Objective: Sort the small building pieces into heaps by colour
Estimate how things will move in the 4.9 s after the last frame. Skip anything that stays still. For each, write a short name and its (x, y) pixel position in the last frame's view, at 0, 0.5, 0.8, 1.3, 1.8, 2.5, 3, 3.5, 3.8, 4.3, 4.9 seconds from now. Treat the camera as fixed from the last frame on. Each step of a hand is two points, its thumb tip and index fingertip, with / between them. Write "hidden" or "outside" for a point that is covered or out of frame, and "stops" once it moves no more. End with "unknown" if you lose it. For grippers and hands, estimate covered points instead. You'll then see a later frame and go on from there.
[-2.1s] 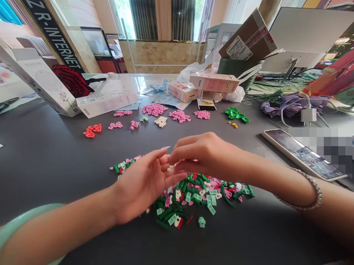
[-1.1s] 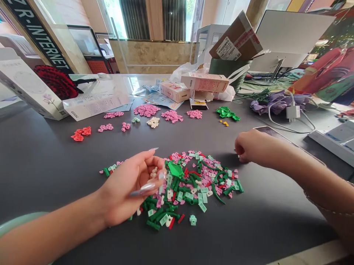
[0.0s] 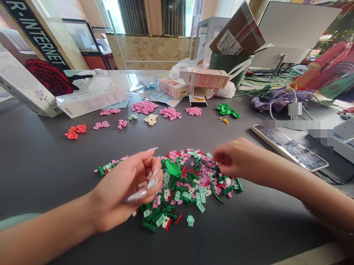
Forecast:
handful of small white building pieces: (149, 177) (146, 180) (147, 180) (147, 180) (147, 182) (145, 214) (145, 185) (145, 181) stops
left hand: (159, 156)/(150, 178) (158, 155)/(151, 177) (159, 154)/(151, 176) (159, 155)/(151, 177) (158, 156)/(152, 179) (167, 181)/(155, 201) (162, 169)/(154, 187) (161, 163)/(157, 181) (160, 161)/(154, 182) (161, 153)/(154, 182) (164, 156)/(161, 186)
right hand: (226, 164)/(224, 170) (216, 170)/(217, 180) (211, 174)/(219, 183) (214, 175)/(224, 184) (215, 181)/(219, 186) (155, 195)/(156, 201) (200, 173)/(204, 183) (202, 177)/(203, 185) (202, 190)/(203, 201) (198, 182)/(203, 195) (196, 176)/(200, 184)

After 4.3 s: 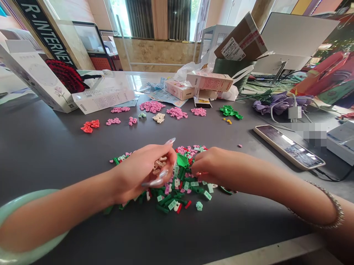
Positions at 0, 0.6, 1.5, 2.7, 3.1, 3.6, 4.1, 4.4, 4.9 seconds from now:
handful of small white building pieces: (159, 165) (161, 165) (167, 180) (149, 143) (147, 141) (143, 138) (143, 138) (144, 139) (147, 143)
left hand: (174, 144)/(171, 166) (176, 147)/(176, 170) (180, 151)/(179, 180) (157, 134)/(161, 136) (155, 132)/(157, 134) (147, 127)/(155, 128) (149, 128)/(151, 130) (151, 129)/(151, 131) (157, 135)/(162, 133)
right hand: (205, 173)/(210, 183) (202, 168)/(207, 174) (184, 166)/(182, 171) (181, 183)/(184, 191) (177, 164)/(177, 169) (192, 168)/(185, 176) (190, 169)/(186, 178) (187, 164)/(186, 174) (157, 137)/(156, 143)

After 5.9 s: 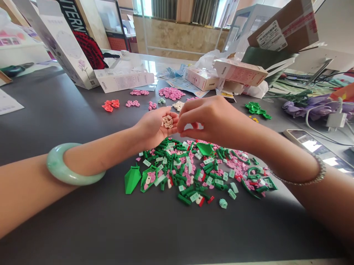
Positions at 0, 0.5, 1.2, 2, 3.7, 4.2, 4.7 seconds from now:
handful of small white building pieces: (168, 121) (163, 118) (158, 114) hidden hidden hidden hidden
right hand: (182, 131)/(183, 137) (184, 148)/(189, 158) (185, 153)/(186, 155) (173, 127)/(171, 133) (144, 139)/(146, 147) unknown

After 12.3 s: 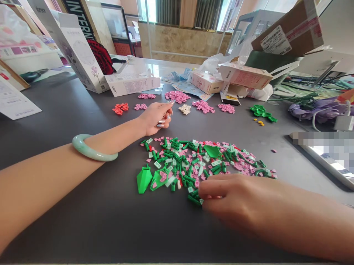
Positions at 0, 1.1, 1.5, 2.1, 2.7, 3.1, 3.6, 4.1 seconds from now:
handful of small white building pieces: hidden hidden hidden hidden hidden hidden (162, 112) (180, 124)
left hand: (174, 103)/(169, 111) (173, 103)/(170, 111) (174, 103)/(170, 111) (175, 103)/(170, 112) (173, 105)/(170, 112) (172, 105)/(170, 112) (169, 103)/(166, 104) (186, 117)/(192, 113)
right hand: (223, 208)/(230, 224) (222, 196)/(219, 204) (207, 165)/(211, 170) (200, 154)/(203, 157) (192, 156)/(192, 166) (194, 152)/(198, 163) (205, 154)/(206, 165) (187, 118)/(190, 129)

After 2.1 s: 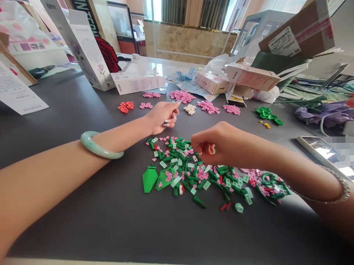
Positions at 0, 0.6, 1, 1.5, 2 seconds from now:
handful of small white building pieces: hidden hidden hidden (168, 111) (187, 124)
left hand: (181, 103)/(176, 111) (179, 104)/(176, 111) (179, 104)/(177, 111) (175, 102)/(173, 103) (193, 117)/(200, 112)
right hand: (207, 154)/(210, 158) (198, 156)/(198, 166) (199, 153)/(203, 163) (211, 155)/(212, 166) (195, 117)/(197, 129)

